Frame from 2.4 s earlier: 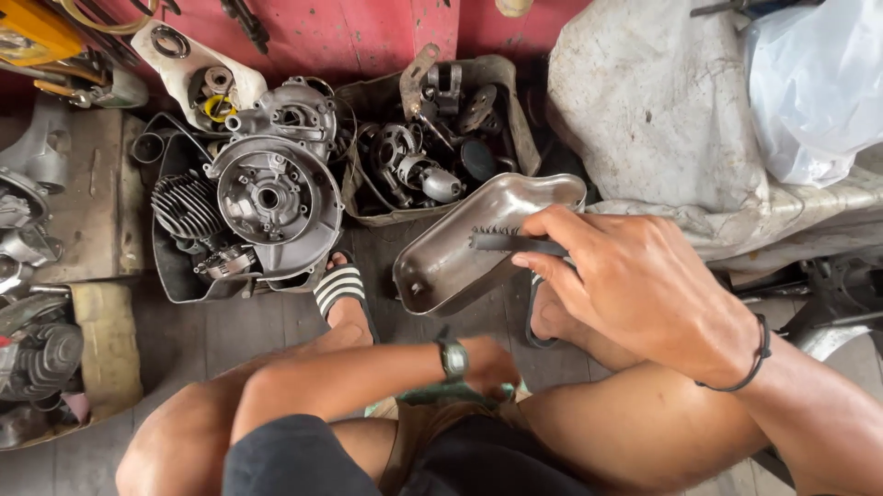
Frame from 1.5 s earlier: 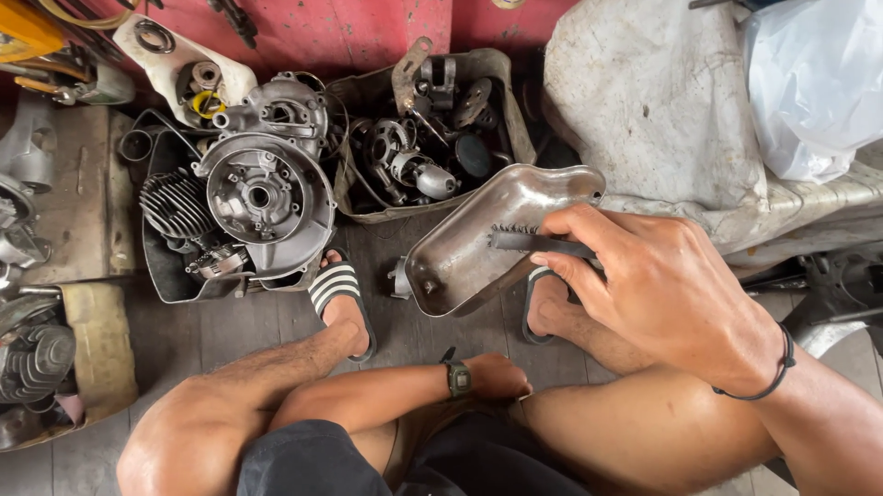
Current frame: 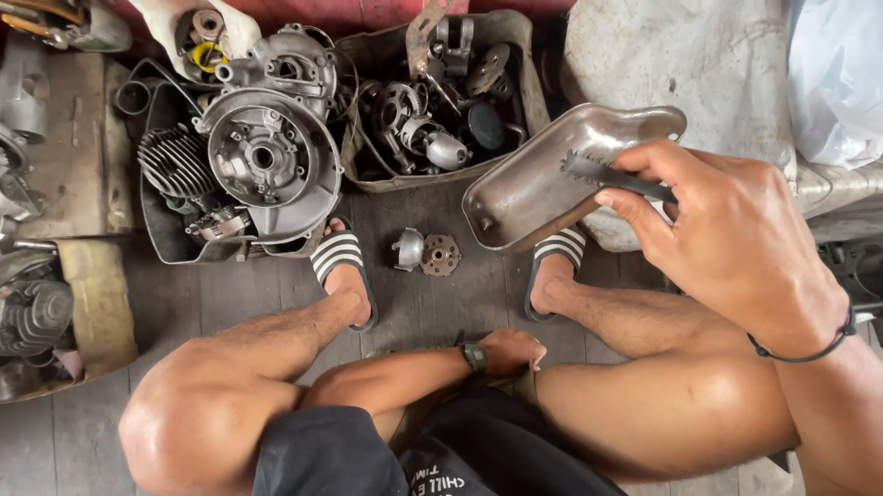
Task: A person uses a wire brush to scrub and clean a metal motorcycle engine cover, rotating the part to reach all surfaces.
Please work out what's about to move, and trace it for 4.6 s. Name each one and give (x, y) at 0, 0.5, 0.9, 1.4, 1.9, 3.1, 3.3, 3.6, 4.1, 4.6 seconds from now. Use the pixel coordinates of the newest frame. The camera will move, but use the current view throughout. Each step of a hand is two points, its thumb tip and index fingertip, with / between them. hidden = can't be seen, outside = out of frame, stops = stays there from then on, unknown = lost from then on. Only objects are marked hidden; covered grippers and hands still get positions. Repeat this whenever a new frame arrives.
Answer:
metal engine cover: (555, 176) (571, 174) (497, 249) (490, 226) (484, 217) (495, 230) stops
black wire brush: (646, 187) (665, 187) (574, 253) (636, 203) (656, 164) (660, 182) (641, 194) (647, 189) (676, 172) (669, 163)
left hand: (536, 368)/(530, 366) (474, 188)/(481, 191) (495, 181)/(510, 218) (486, 173)/(440, 210) (491, 173)/(479, 214) (527, 212)/(522, 208) (528, 215)/(528, 203) (530, 213)/(533, 202) (532, 215)/(528, 214) (527, 212)/(520, 216)
right hand: (610, 200)/(628, 167) (624, 201)/(646, 165) (549, 272)/(556, 234) (591, 202)/(597, 164) (585, 175)/(585, 170) (576, 229)/(569, 202) (564, 221)/(561, 220) (573, 215)/(567, 218) (584, 215)/(585, 192) (573, 196)/(583, 192)

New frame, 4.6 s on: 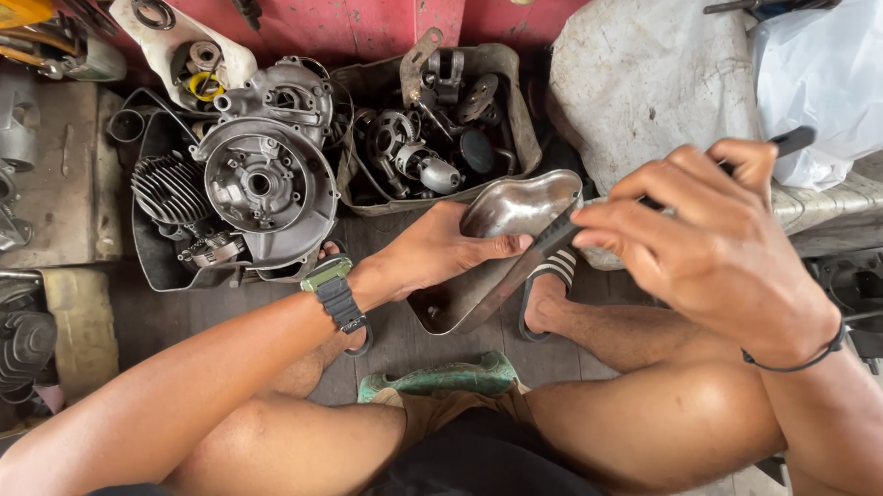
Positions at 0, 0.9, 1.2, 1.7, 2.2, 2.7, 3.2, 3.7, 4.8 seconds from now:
black wire brush: (661, 196) (663, 197) (649, 210) (658, 199) (649, 208) (643, 216) (648, 212) (653, 208) (654, 201)
left hand: (528, 240)/(520, 243) (522, 233)/(507, 232) (520, 238)/(499, 237) (522, 239)/(515, 225) (522, 241)/(508, 233) (517, 243)/(485, 244) (516, 239)/(471, 243) (518, 238)/(483, 242) (517, 236)/(491, 236)
right hand: (572, 226)/(582, 222) (577, 229)/(589, 215) (569, 244)/(570, 226) (578, 219)/(588, 222) (576, 248)/(576, 233) (576, 230)/(574, 244) (568, 245)/(575, 240) (575, 239)/(579, 234) (572, 223)/(578, 228)

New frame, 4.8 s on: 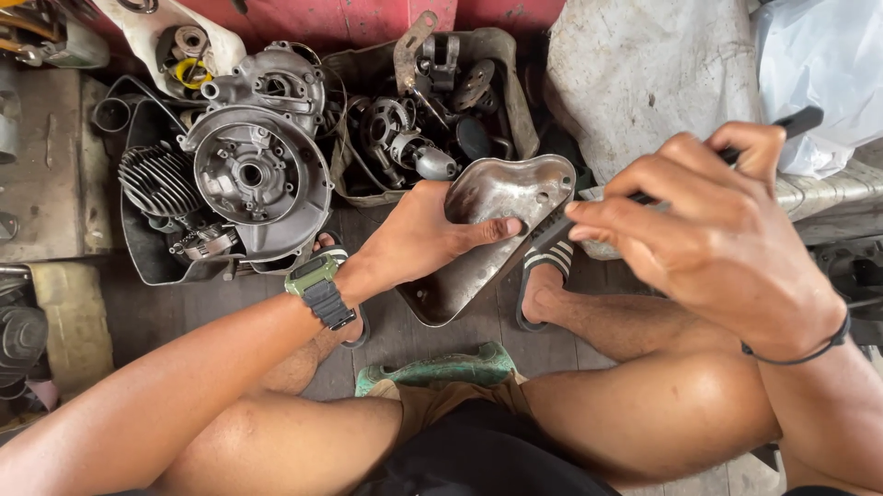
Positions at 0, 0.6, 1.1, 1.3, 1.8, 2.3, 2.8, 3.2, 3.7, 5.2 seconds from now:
black wire brush: (658, 187) (648, 199) (660, 189) (646, 201) (628, 217) (649, 202) (647, 195) (642, 209) (666, 187) (640, 212)
left hand: (516, 225)/(490, 224) (517, 229)/(465, 229) (518, 227)/(492, 227) (519, 228)/(476, 232) (519, 230)/(490, 233) (520, 229)/(479, 234) (520, 227)/(498, 226) (522, 230)/(492, 231) (521, 226)/(483, 231) (519, 230)/(461, 229)
right hand: (574, 211)/(579, 216) (570, 235)/(569, 226) (574, 202)/(582, 217) (574, 230)/(567, 226) (559, 250)/(555, 242) (567, 238)/(571, 225) (573, 233)/(576, 225) (565, 245)/(561, 228) (582, 206)/(580, 214) (560, 255)/(579, 227)

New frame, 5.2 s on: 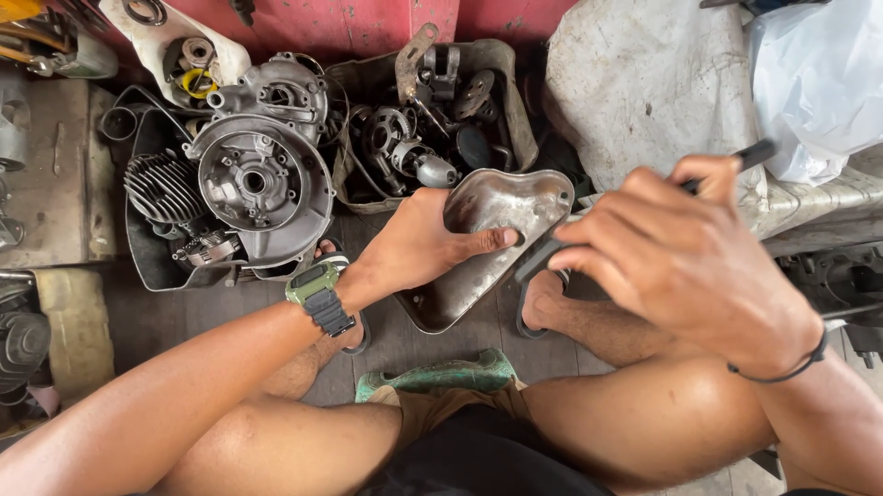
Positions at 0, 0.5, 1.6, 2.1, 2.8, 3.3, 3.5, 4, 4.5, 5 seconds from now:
black wire brush: (635, 218) (651, 207) (657, 203) (646, 209) (650, 206) (659, 200) (638, 214) (635, 216) (642, 204) (570, 224)
left hand: (517, 236)/(460, 235) (514, 229)/(463, 234) (515, 229)/(470, 229) (513, 230)/(463, 232) (510, 229)/(453, 233) (510, 229)/(465, 232) (512, 230)/(477, 229) (513, 235)/(466, 238) (505, 232)/(506, 237) (509, 222)/(505, 238)
right hand: (557, 260)/(576, 232) (568, 250)/(594, 227) (574, 244)/(600, 223) (567, 249)/(580, 227) (566, 247)/(578, 221) (577, 225)/(599, 216) (563, 252)/(576, 227) (559, 250)/(581, 233) (600, 205)/(607, 178) (546, 245)/(564, 216)

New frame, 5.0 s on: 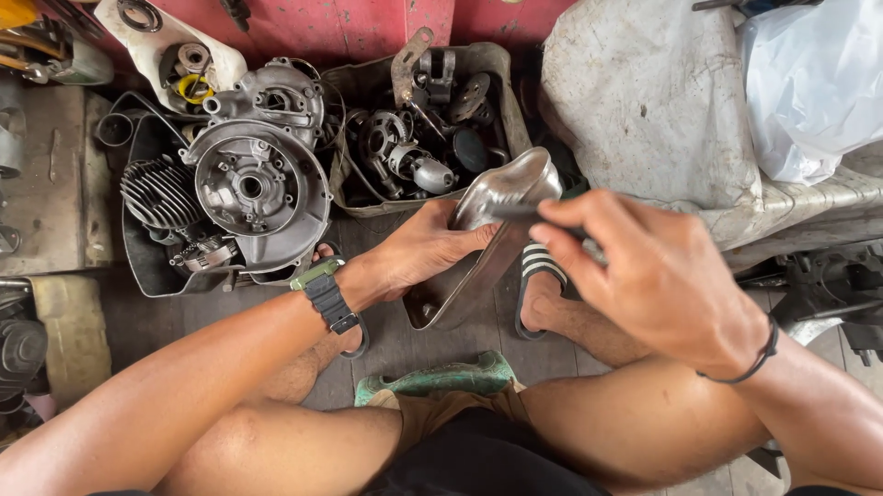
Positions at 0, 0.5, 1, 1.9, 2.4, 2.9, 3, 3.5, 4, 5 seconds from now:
black wire brush: (566, 225) (539, 237) (564, 217) (565, 220) (535, 242) (528, 249) (531, 244) (536, 240) (565, 221) (531, 256)
left hand: (505, 224)/(502, 239) (510, 224)/(483, 236) (500, 212)/(494, 224) (501, 210)/(489, 225) (504, 208)/(492, 217) (504, 207)/(492, 212) (503, 207)/(479, 220) (504, 209)/(492, 203) (499, 215)/(475, 220) (506, 210)/(492, 208)
right hand: (542, 246)/(560, 217) (529, 258)/(541, 238) (539, 235)/(557, 209) (541, 233)/(559, 216) (524, 261)/(540, 250) (522, 268)/(532, 251) (522, 265)/(539, 251) (526, 260)/(544, 252) (546, 238)/(568, 225) (526, 272)/(536, 258)

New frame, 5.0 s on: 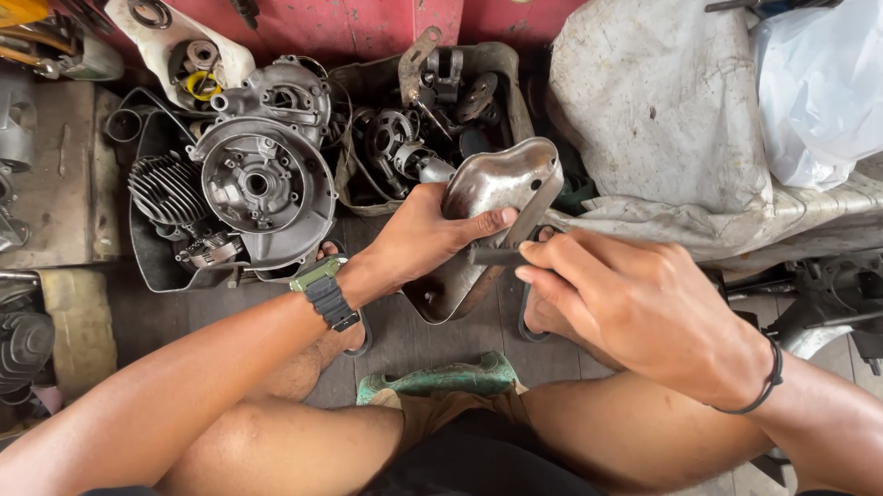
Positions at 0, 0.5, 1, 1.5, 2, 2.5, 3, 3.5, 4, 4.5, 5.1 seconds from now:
black wire brush: (538, 260) (549, 244) (573, 230) (534, 263) (573, 233) (577, 228) (545, 257) (543, 255) (555, 241) (542, 250) (546, 244)
left hand: (513, 213)/(499, 210) (513, 215)/(501, 207) (506, 218)/(481, 224) (511, 217)/(498, 228) (504, 213)/(490, 218) (505, 211)/(493, 222) (504, 209)/(483, 220) (500, 207)/(491, 216) (501, 199)/(482, 217) (495, 210)/(492, 210) (494, 208)/(492, 215)
right hand: (533, 277)/(543, 262) (540, 260)/(565, 257) (553, 255)/(566, 226) (530, 285)/(540, 262) (555, 254)/(570, 227) (557, 250)/(576, 229) (539, 276)/(551, 262) (530, 278)/(549, 268) (548, 255)/(564, 249) (530, 270)/(548, 260) (533, 263)/(552, 252)

